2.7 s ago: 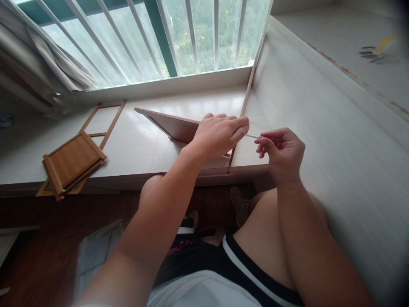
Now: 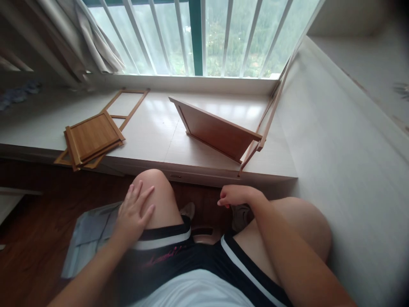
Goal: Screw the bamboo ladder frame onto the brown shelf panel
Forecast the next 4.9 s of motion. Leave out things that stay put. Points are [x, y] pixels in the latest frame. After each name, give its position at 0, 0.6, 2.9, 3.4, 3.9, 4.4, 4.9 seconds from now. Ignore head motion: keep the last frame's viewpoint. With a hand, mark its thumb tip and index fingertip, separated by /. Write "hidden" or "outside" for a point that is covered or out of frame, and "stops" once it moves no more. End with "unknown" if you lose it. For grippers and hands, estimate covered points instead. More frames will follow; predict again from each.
small metal hex key: hidden hidden hidden hidden [194, 196] [205, 185] [278, 142]
left hand: [153, 204]/[154, 189] [126, 205]/[131, 190] unknown
right hand: [219, 205]/[229, 208] [197, 222]/[198, 218] unknown

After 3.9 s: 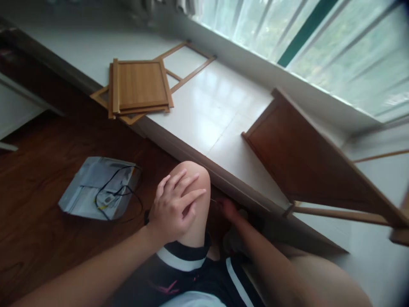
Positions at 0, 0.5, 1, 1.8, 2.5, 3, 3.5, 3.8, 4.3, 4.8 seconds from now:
small metal hex key: [215, 201] [316, 258] outside outside outside outside outside outside outside outside
left hand: [192, 202]/[205, 192] [217, 199]/[228, 193] [218, 190]/[225, 186] [222, 188]/[223, 181] [219, 187]/[222, 181] stops
right hand: [213, 204]/[214, 200] [335, 272]/[328, 267] outside outside outside outside outside outside outside outside

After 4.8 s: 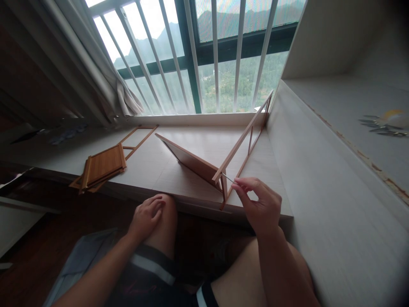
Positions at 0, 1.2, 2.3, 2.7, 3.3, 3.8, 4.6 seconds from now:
right hand: [235, 187]/[236, 183] [235, 186]/[238, 194] [239, 185]/[235, 180] [239, 186]/[233, 182] [233, 186]/[230, 183] [232, 185]/[237, 184] [239, 183]/[237, 183]

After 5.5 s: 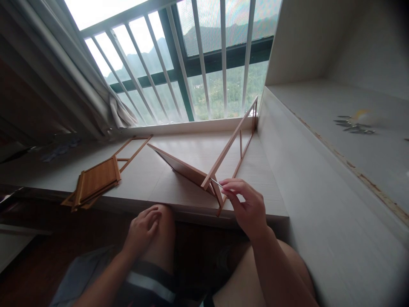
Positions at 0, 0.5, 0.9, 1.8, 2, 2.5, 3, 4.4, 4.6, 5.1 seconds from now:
small metal hex key: [218, 183] [218, 183] [219, 184] [218, 184] [220, 184] [223, 193] [222, 184] stops

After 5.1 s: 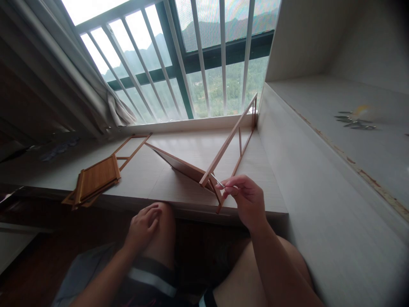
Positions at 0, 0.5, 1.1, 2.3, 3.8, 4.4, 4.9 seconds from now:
small metal hex key: [219, 182] [216, 183] [218, 182] [217, 181] [227, 178] [230, 182] [229, 181]
bamboo ladder frame: [233, 151] [233, 151] [233, 151] [233, 151] [240, 147] [243, 147] [244, 147]
brown shelf panel: [181, 166] [181, 166] [181, 166] [181, 166] [186, 165] [191, 165] [191, 165]
left hand: [157, 218]/[161, 213] [157, 218]/[161, 213] [157, 219]/[161, 213] [157, 218]/[162, 213] [205, 195]/[210, 178] [213, 202]/[219, 180] [212, 203]/[220, 179]
right hand: [226, 188]/[227, 188] [224, 189]/[225, 189] [224, 186]/[227, 186] [225, 186]/[227, 185] [236, 184]/[237, 182] [242, 185]/[242, 185] [242, 184]/[242, 184]

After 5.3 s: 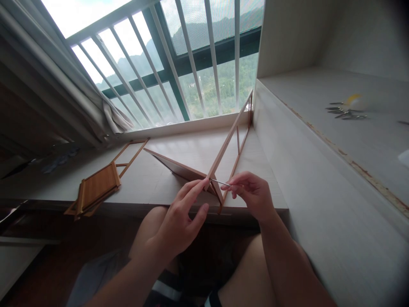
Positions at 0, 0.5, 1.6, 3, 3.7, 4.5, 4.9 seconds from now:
right hand: [231, 188]/[232, 185] [227, 192]/[227, 193] [230, 184]/[229, 190] [233, 185]/[226, 179] [234, 184]/[227, 180] [230, 186]/[223, 184] [228, 187]/[222, 184]

